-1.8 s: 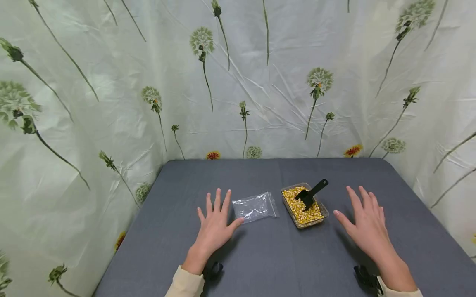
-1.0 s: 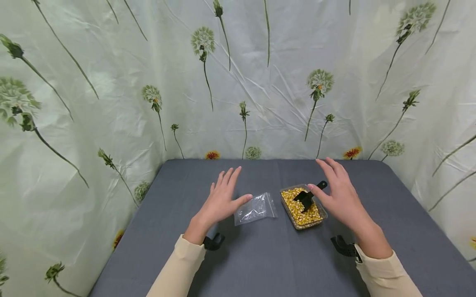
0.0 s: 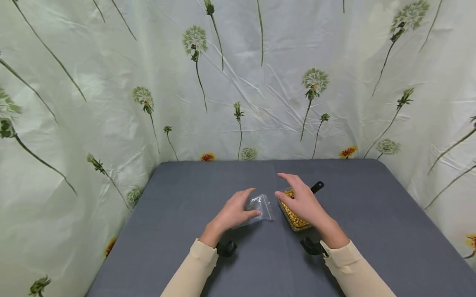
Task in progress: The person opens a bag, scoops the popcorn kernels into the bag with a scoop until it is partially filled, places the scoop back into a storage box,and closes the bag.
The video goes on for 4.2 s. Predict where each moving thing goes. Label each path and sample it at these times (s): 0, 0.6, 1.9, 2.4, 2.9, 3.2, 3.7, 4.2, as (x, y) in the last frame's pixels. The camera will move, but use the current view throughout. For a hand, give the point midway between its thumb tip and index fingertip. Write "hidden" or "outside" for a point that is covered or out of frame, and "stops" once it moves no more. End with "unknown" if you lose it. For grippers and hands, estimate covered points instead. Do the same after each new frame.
clear plastic zip bag: (257, 207) (260, 207) (266, 198) (270, 198) (269, 203) (270, 203) (266, 206) (265, 207)
right hand: (275, 184) (270, 189) (272, 192) (271, 194) (269, 196) (267, 197) (263, 196) (264, 201)

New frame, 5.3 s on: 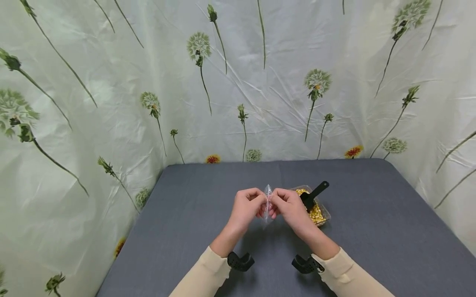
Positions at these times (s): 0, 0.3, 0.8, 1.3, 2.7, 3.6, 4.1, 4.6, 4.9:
left hand: (265, 201) (265, 201) (260, 200) (264, 204) (248, 204) (260, 198) (277, 203) stops
right hand: (268, 202) (268, 202) (269, 200) (266, 202) (275, 203) (281, 206) (283, 200) (280, 201) (277, 202)

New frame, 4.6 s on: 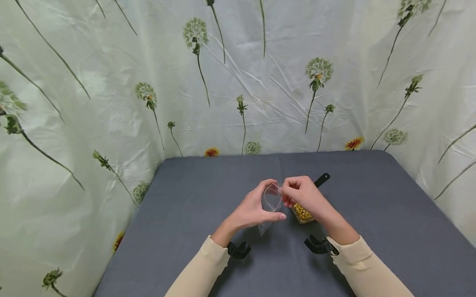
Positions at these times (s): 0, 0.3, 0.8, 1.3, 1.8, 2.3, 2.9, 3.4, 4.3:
clear plastic zip bag: (269, 204) (267, 204) (267, 202) (266, 202) (263, 200) (260, 198) (260, 197) (262, 198) (264, 199)
black plastic scoop: (318, 182) (318, 182) (318, 182) (310, 190) (309, 191) (308, 193) (309, 193) (312, 195) (313, 194)
left hand: (281, 199) (277, 199) (276, 198) (274, 197) (271, 195) (268, 193) (266, 193) (268, 194) (269, 196)
right hand: (280, 195) (278, 196) (285, 190) (316, 179) (323, 177) (315, 184) (314, 191) (318, 192) (327, 193)

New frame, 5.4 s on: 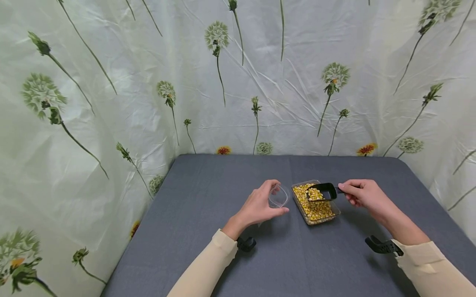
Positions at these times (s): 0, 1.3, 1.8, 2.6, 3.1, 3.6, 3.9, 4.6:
clear plastic zip bag: (277, 200) (276, 205) (273, 206) (273, 209) (271, 208) stops
black plastic scoop: (329, 191) (299, 188) (291, 189) (287, 190) (287, 192) (287, 191) (288, 190) (293, 188)
right hand: (339, 191) (308, 186) (298, 186) (292, 187) (291, 189) (293, 189) (293, 190) (300, 187)

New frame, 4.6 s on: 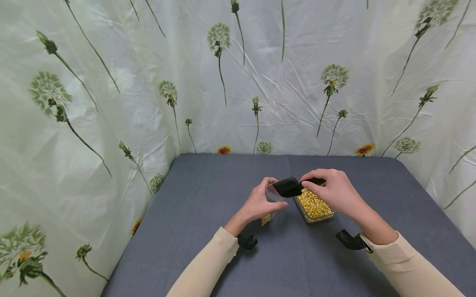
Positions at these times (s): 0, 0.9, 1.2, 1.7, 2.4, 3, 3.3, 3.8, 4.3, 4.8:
black plastic scoop: (294, 186) (317, 183) (324, 186) (331, 190) (329, 190) (325, 194) (323, 195) (325, 196) (327, 197) (332, 195)
right hand: (300, 185) (325, 179) (331, 183) (337, 187) (332, 189) (329, 192) (327, 194) (332, 196) (336, 198) (341, 196)

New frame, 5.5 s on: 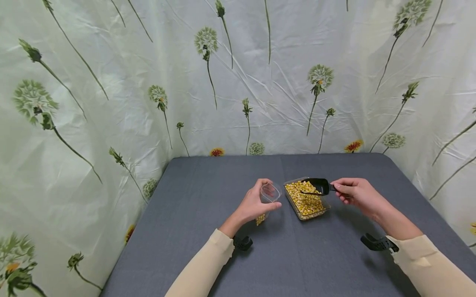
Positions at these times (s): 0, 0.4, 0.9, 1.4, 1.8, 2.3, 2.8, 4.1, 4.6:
black plastic scoop: (322, 186) (317, 183) (307, 183) (300, 183) (295, 185) (291, 186) (288, 187) (285, 189) (295, 184)
right hand: (332, 186) (326, 183) (317, 181) (307, 181) (303, 183) (299, 183) (295, 185) (290, 186) (301, 182)

